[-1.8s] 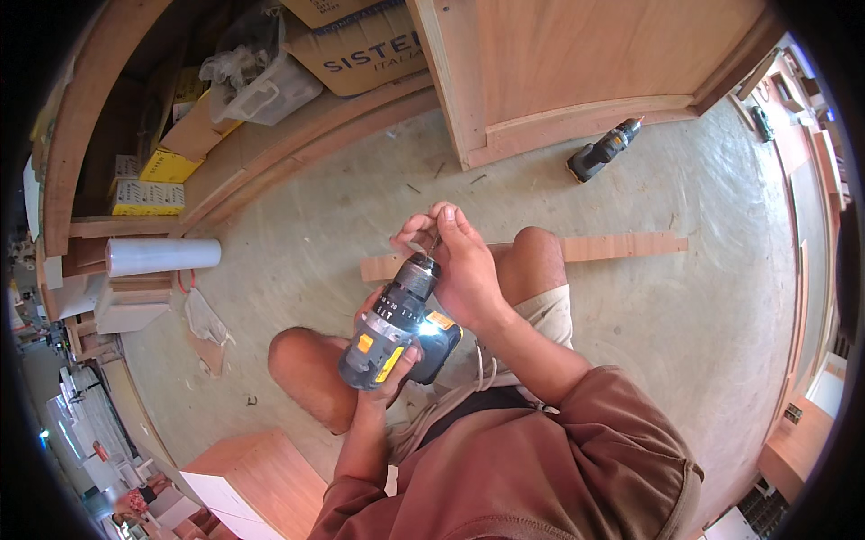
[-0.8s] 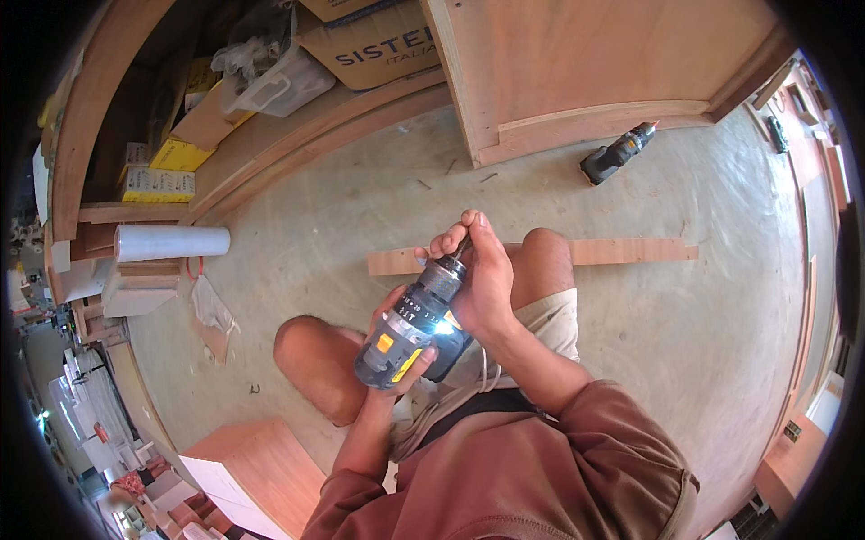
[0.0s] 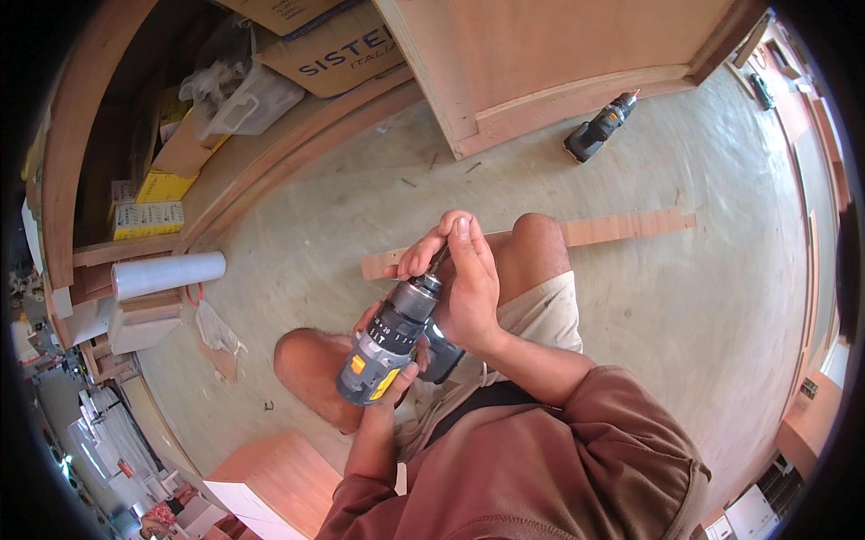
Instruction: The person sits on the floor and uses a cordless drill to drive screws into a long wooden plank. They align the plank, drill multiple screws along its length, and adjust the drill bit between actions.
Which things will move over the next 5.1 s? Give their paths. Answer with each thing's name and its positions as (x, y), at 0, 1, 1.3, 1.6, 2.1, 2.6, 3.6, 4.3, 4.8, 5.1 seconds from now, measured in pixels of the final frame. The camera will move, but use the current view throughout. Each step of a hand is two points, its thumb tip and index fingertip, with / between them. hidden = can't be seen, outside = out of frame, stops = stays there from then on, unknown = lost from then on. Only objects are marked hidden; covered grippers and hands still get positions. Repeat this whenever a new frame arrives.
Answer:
grey and yellow cordless drill: (392, 344) (385, 345) (387, 349) (401, 349) (445, 332) (461, 336) (356, 206) stops
long wooden plank: (510, 240) (510, 240) (510, 240) (510, 240) (510, 240) (510, 240) (514, 241) (528, 239) (472, 253) (479, 252)
metal screwdriver bit: (439, 258) (437, 260) (450, 249) (454, 255) (480, 259) (492, 264) (303, 167) stops
left hand: (417, 367)/(377, 297) (411, 367)/(374, 309) (406, 361)/(392, 328) (427, 357)/(415, 326) (455, 339)/(431, 290) (468, 348)/(454, 293) (383, 199)/(317, 198) (376, 198)/(346, 203) (454, 271)/(442, 243) (439, 269)/(438, 246)
right hand: (468, 216)/(439, 231) (455, 236)/(427, 250) (431, 241)/(427, 244) (401, 260)/(430, 238) (440, 260)/(461, 249) (452, 262)/(470, 251) (582, 238)/(579, 216) (576, 234)/(577, 213) (498, 256)/(490, 229) (528, 237)/(539, 211)

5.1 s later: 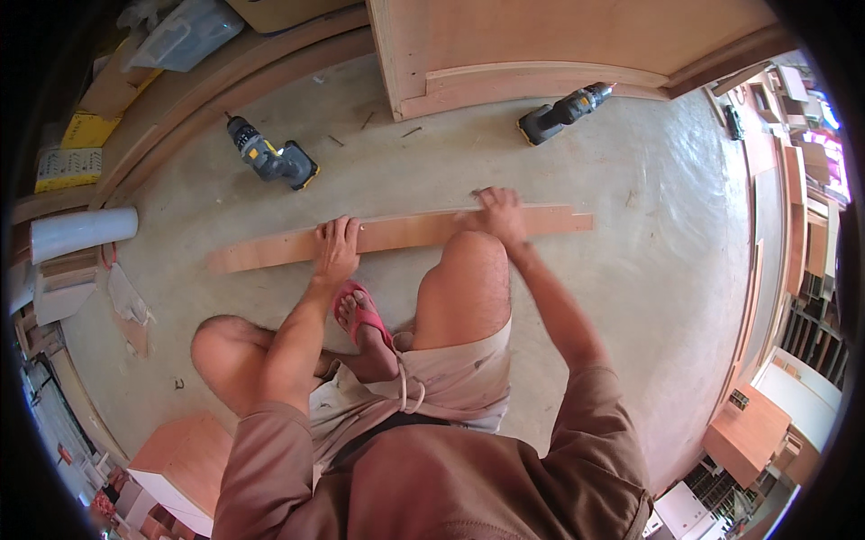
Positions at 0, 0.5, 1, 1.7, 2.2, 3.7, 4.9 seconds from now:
grey and yellow cordless drill: (270, 155) (270, 155) (270, 155) (270, 155) (270, 155) (180, 180) (317, 279)
long wooden plank: (403, 231) (390, 233) (390, 236) (389, 246) (391, 245) (369, 244) (400, 231)
metal screwdriver bit: (228, 115) (228, 115) (228, 115) (228, 115) (228, 115) (183, 99) (359, 228)
dark screw: (411, 131) (411, 131) (411, 131) (411, 131) (411, 131) hidden (360, 233)
left hand: (355, 246)/(356, 219) (354, 252)/(354, 223) (354, 255)/(357, 225) (356, 247)/(360, 233) (374, 265)/(373, 230) (198, 172)/(190, 167) (322, 300)/(311, 248)
right hand: (462, 220)/(477, 192) (523, 203)/(546, 201) (533, 206)/(555, 205) (537, 213)/(558, 212) (540, 215)/(559, 217) (273, 256)/(267, 247) (361, 237)/(353, 238)

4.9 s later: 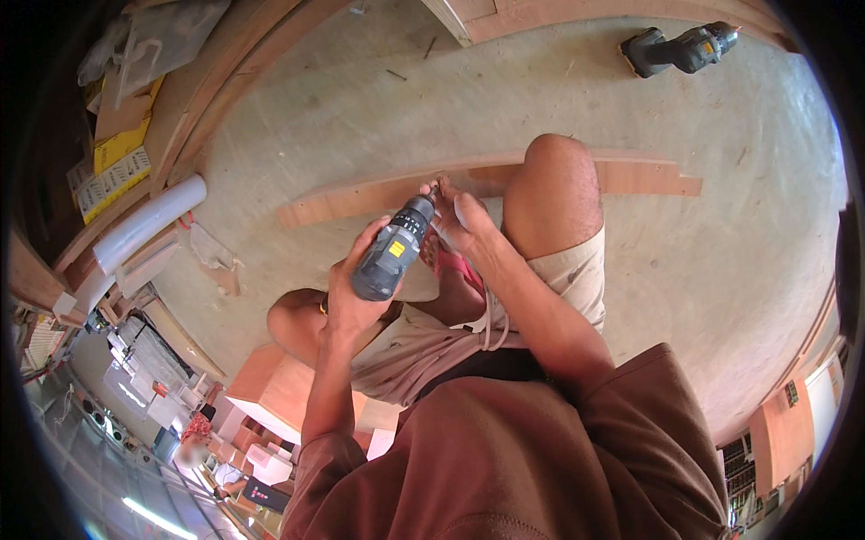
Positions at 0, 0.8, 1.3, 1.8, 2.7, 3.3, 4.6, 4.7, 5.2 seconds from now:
grey and yellow cordless drill: (392, 251) (405, 245) (407, 240) (414, 241) (436, 253) (440, 232) (440, 220) (441, 221) (466, 202)
metal screwdriver bit: (434, 190) (436, 187) (441, 183) (438, 180) (446, 173) (451, 168) hidden hidden hidden
dark screw: (439, 182) (439, 180) (444, 178) (441, 169) (447, 161) hidden hidden hidden hidden
dark screw: (396, 74) (396, 74) (396, 74) (396, 74) (396, 74) (396, 74) (642, 130) (639, 139) (643, 145)
left hand: (400, 269)/(381, 218) (406, 263)/(398, 211) (409, 254)/(404, 197) (414, 256)/(405, 197) (436, 279)/(424, 204) (434, 263)/(427, 195) (453, 231)/(440, 181) (453, 232)/(440, 183) (481, 222)/(464, 154)
right hand: (443, 179)/(433, 182) (434, 187)/(423, 191) (437, 187)/(424, 186) (424, 189)/(411, 207) (441, 205)/(431, 214) (442, 186)/(436, 198) (640, 120)/(637, 119) (640, 133)/(636, 133) (642, 151)/(637, 152)

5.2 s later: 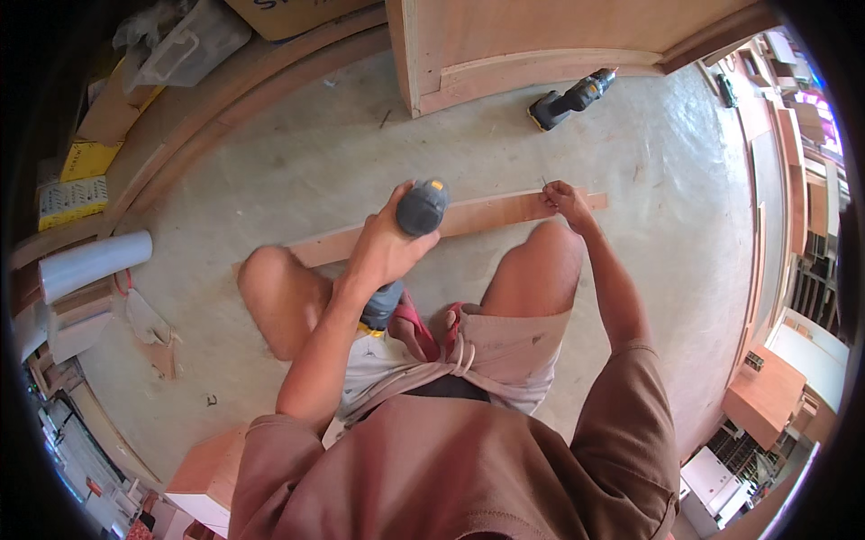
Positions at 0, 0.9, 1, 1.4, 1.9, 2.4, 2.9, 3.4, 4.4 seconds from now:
grey and yellow cordless drill: (416, 219) (458, 156) (460, 158) (507, 195) (525, 239) (516, 250) (487, 258) (487, 251) (492, 251)
long wooden plank: (457, 217) (457, 217) (457, 217) (457, 217) (457, 217) (457, 217) (413, 238) (414, 217) (411, 227)
metal screwdriver bit: hidden hidden hidden (539, 133) (532, 165) (497, 180) (470, 196) (478, 187) (487, 200)
dark screw: (545, 182) (546, 155) (532, 141) (544, 126) (536, 148) (502, 160) (480, 175) (495, 165) (505, 180)
left hand: (429, 234)/(410, 185) (481, 169)/(468, 154) (482, 174)/(466, 137) (516, 217)/(505, 151) (535, 262)/(510, 200) (530, 264)/(492, 218) (501, 270)/(463, 233) (503, 266)/(466, 226) (503, 265)/(473, 221)
right hand: (545, 187)/(541, 191) (539, 167)/(533, 173) (529, 152)/(523, 157) (535, 139)/(531, 136) (526, 157)/(520, 158) (534, 114)/(523, 116) (580, 224)/(582, 221) (562, 183)/(564, 177) (548, 186)/(550, 179)

